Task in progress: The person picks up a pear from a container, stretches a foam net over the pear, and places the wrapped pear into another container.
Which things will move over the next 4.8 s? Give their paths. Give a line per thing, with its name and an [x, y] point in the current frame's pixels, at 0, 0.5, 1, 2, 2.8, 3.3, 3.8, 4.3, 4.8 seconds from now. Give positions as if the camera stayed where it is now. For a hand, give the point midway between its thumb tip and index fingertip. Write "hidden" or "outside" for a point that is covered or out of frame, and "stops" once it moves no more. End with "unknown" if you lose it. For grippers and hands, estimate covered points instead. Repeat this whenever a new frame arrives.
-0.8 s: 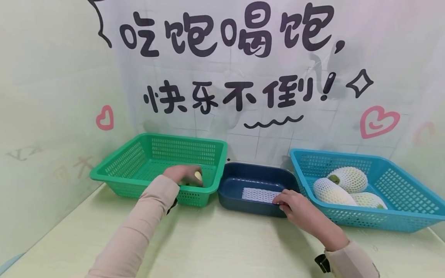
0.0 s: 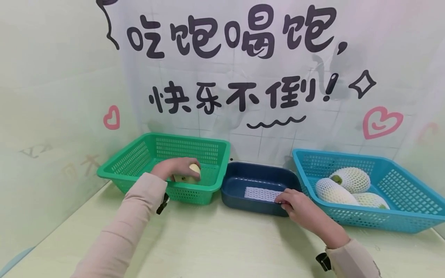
yellow pear: [191, 172] [196, 165] [219, 176] [243, 225] [252, 237] stops
left hand: [195, 174] [202, 162] [224, 168] [247, 221] [250, 231] [248, 237] stops

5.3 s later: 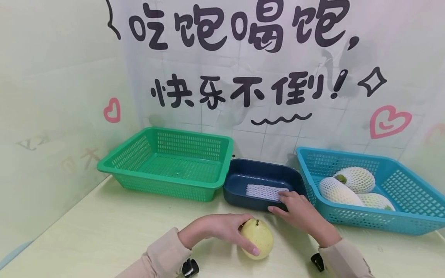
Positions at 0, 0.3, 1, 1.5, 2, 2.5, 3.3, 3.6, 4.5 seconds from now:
white foam net sleeve: [267, 192] [267, 192] [267, 192] [269, 191] [268, 188] [269, 185] [280, 170] [281, 174] [267, 195]
right hand: [268, 205] [268, 205] [267, 208] [267, 206] [265, 202] [275, 192] [281, 183] [279, 188] [266, 210]

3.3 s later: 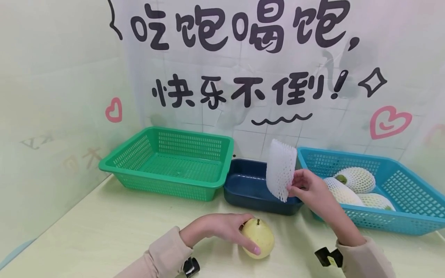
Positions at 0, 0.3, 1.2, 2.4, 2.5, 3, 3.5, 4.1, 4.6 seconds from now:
white foam net sleeve: [281, 170] [281, 174] [268, 195] [265, 208] [265, 210] [263, 217] [263, 217] [259, 220] [260, 224]
left hand: [251, 237] [250, 238] [253, 233] [253, 233] [252, 234] [251, 231] [249, 228] [245, 234] [244, 237]
right hand: [281, 183] [280, 188] [266, 209] [263, 221] [260, 223] [260, 228] [255, 227] [260, 236] [263, 242]

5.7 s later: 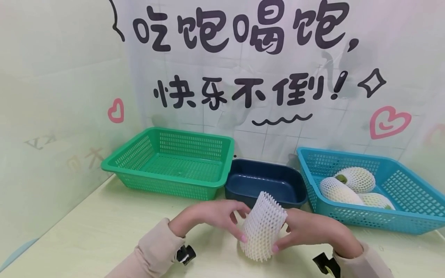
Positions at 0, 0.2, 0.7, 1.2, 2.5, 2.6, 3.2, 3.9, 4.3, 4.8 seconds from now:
yellow pear: [258, 239] [258, 240] [258, 239] [258, 241] [266, 231] [267, 231] [263, 231] stops
left hand: [243, 226] [246, 226] [244, 233] [245, 236] [238, 219] [233, 215] [227, 224] stops

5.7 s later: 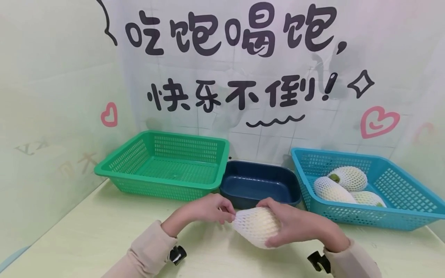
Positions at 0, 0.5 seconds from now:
yellow pear: [261, 227] [314, 177]
white foam net sleeve: [259, 226] [311, 175]
right hand: [255, 222] [301, 174]

